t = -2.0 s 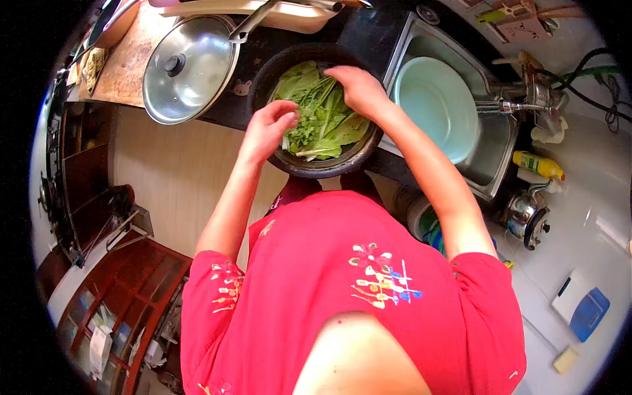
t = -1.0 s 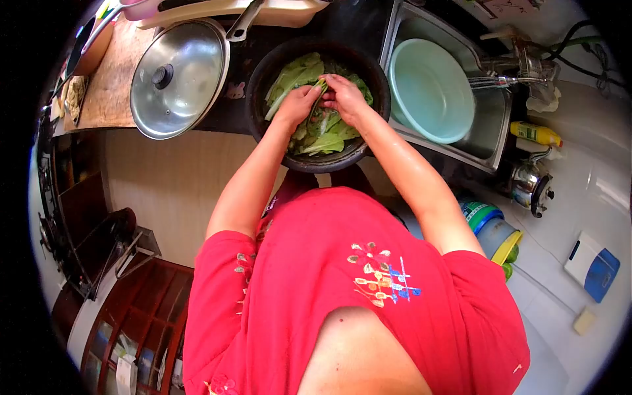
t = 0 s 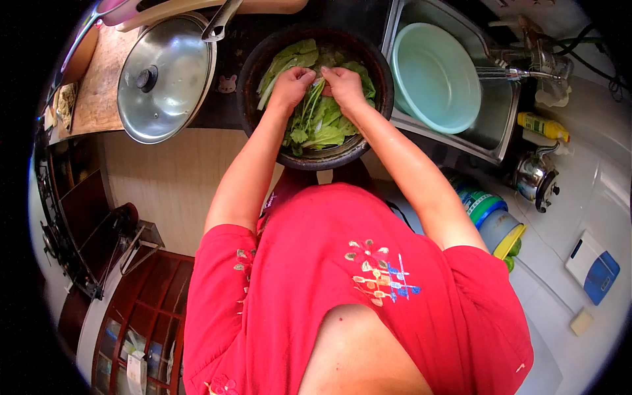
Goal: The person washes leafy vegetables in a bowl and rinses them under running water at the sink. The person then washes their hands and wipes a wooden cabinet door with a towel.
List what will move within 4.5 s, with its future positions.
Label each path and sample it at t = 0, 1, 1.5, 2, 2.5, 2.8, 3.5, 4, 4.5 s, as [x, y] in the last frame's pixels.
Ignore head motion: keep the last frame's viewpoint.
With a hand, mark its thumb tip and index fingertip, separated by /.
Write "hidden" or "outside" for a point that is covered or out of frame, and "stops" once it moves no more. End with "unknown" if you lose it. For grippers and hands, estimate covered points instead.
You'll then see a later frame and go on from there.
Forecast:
left hand: [313, 73]/[313, 74] [308, 61]/[309, 73] [313, 72]/[314, 74] [299, 65]/[310, 72] [303, 69]/[307, 76] [306, 72]/[311, 76] [308, 81]/[314, 75] [308, 86]/[314, 75] [306, 77]/[304, 72]
right hand: [323, 68]/[321, 76] [324, 65]/[312, 75] [321, 74]/[316, 75] [324, 68]/[315, 76] [316, 72]/[317, 83] [317, 76]/[315, 80] [325, 64]/[321, 58] [311, 95]/[323, 85] [320, 83]/[332, 81]

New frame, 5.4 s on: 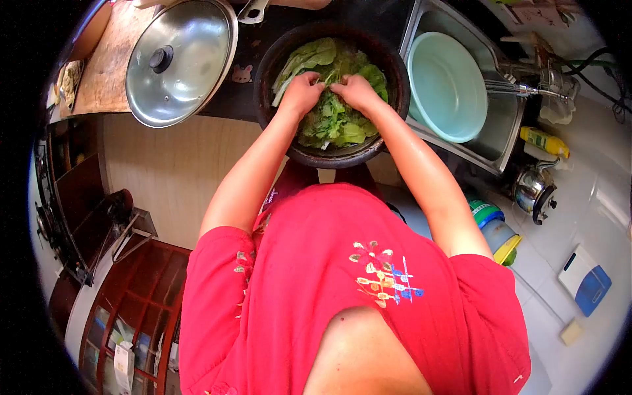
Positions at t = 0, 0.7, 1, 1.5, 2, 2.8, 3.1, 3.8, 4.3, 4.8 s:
bunch of leafy greens: [329, 101] [313, 99] [308, 90] [308, 87] [318, 104] [330, 109] [328, 112] [321, 105] [320, 90] [321, 97]
left hand: [326, 82]/[318, 76] [301, 62]/[316, 57] [300, 60]/[315, 51] [266, 45]/[291, 41] [288, 81]/[306, 82] [311, 83]/[314, 71] [319, 84]/[314, 61] [302, 78]/[304, 64] [285, 56]/[301, 55] [292, 65]/[298, 70]
right hand: [331, 86]/[336, 86] [354, 133]/[323, 97] [334, 106]/[300, 74] [339, 109]/[336, 74] [344, 96]/[324, 67] [317, 144]/[312, 101] [322, 101]/[321, 80] [326, 132]/[322, 78] [353, 95]/[348, 68] [328, 106]/[354, 64]

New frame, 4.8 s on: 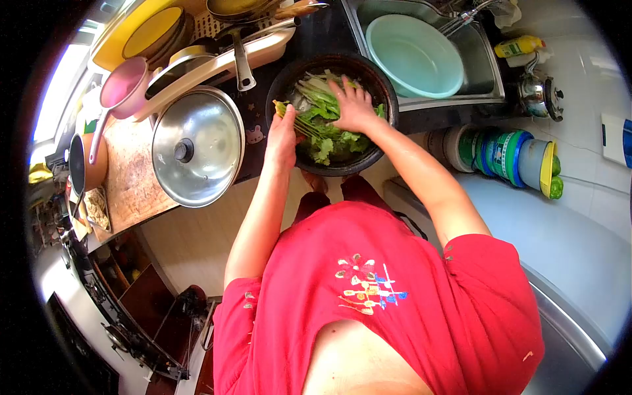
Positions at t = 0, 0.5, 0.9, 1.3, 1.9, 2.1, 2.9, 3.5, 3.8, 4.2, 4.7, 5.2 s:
bunch of leafy greens: [324, 118] [332, 119] [329, 120] [334, 121] [331, 121] [330, 120] [322, 116] [320, 100] [317, 105] [323, 101] [307, 94] [316, 45]
left hand: [289, 106]/[296, 108] [310, 117]/[298, 110] [296, 107]/[291, 108] [317, 101]/[315, 94] [300, 111]/[291, 108] [314, 105]/[302, 103] [324, 102]/[317, 92] [332, 91]/[322, 67] [325, 88]/[315, 77] [328, 87]/[315, 77] [324, 87]/[310, 62] [315, 4]/outside
right hand: [334, 124]/[332, 82] [340, 113]/[342, 89] [331, 111]/[349, 79] [325, 112]/[326, 93] [347, 97]/[353, 80] [333, 101]/[338, 88] [345, 106]/[336, 86] [350, 126]/[346, 113] [352, 116]/[348, 110] [344, 86]/[341, 80] [375, 80]/[372, 71] [385, 93]/[393, 78]

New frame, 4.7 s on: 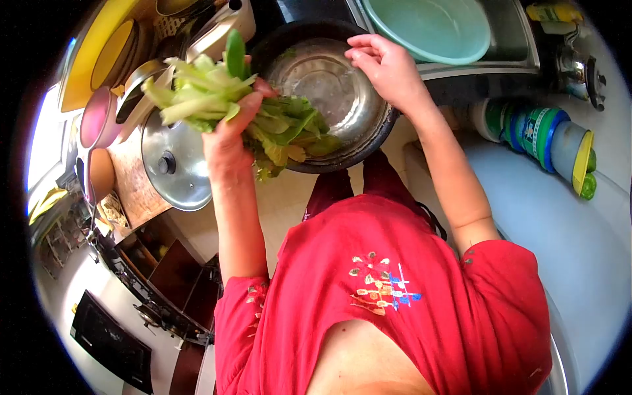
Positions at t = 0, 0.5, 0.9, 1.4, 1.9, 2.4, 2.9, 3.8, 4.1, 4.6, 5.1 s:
bunch of leafy greens: [242, 111] [201, 68] [212, 43] outside outside outside outside outside outside outside outside
blackened metal bowl: [321, 96] [318, 97] [316, 96] [347, 88] [489, 53] [514, 47] [494, 35] [494, 30] [498, 27] [492, 37] [495, 24]
left hand: [259, 98]/[244, 61] [164, 23]/[175, 0] outside unknown
right hand: [354, 56]/[352, 42] [375, 68]/[387, 47] [376, 86]/[384, 93] [423, 102]/[426, 108] [550, 88]/[551, 94] [554, 85]/[556, 91] [534, 74]/[537, 78] [535, 68]/[537, 72] [538, 66]/[540, 72] [538, 73]/[538, 79] [533, 65]/[526, 62]

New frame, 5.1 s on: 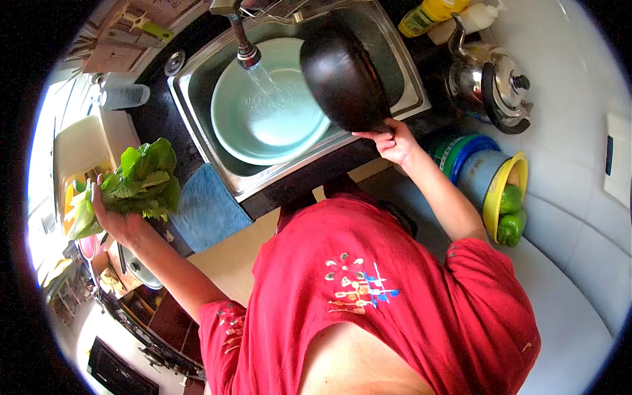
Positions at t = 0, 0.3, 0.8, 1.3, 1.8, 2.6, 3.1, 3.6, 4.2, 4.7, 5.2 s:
bunch of leafy greens: [126, 188] [127, 193] [124, 197] [123, 209] [117, 218] [119, 206] [116, 190] [117, 183] stops
blackened metal bowl: [346, 78] [388, 75] [332, 114] [278, 91] [245, 113] [292, 99] [277, 103] [266, 91] [261, 80] [267, 92] [262, 94]
left hand: [95, 187]/[101, 175] [96, 192]/[102, 180] [96, 191]/[100, 181] [100, 198]/[102, 189] [97, 209]/[98, 199] [100, 200]/[103, 189] [94, 181]/[97, 170] stops
right hand: [382, 120]/[371, 122] [373, 122]/[350, 121] [386, 127]/[386, 131] [318, 103]/[334, 116] [298, 117]/[301, 120] [339, 108]/[352, 124] [326, 101]/[332, 112] [315, 99]/[321, 100] [306, 88]/[318, 75] [311, 90]/[323, 93] [313, 99]/[317, 100]

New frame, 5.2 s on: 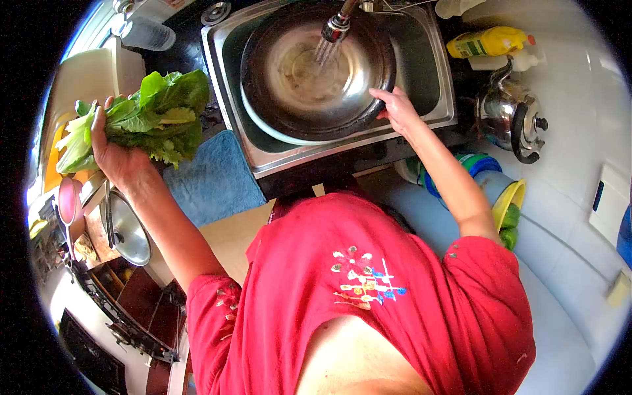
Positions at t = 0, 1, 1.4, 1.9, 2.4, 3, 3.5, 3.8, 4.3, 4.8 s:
bunch of leafy greens: [136, 120] [149, 111] [153, 109] [151, 118] [144, 110] [309, 65] stops
blackened metal bowl: [318, 70] [355, 85] [413, 87] [462, 101] [398, 138] [423, 147] [331, 146] [200, 181] [177, 195] [178, 189]
left hand: [101, 113]/[104, 101] [112, 99]/[123, 87] [116, 95]/[122, 84] [113, 104]/[122, 92] [110, 89]/[118, 75] [291, 48]/[282, 66] [221, 119]/[233, 111] [154, 216]/[157, 206] [152, 228]/[148, 219] [279, 77]/[284, 80]
right hand: [372, 91]/[372, 93] [403, 115]/[406, 122] [436, 130]/[418, 133] [432, 135]/[422, 134] [444, 156]/[445, 157] [464, 177]/[456, 174] [395, 153]/[390, 152] [243, 155]/[253, 161] [207, 174]/[218, 166] [336, 61]/[328, 61]

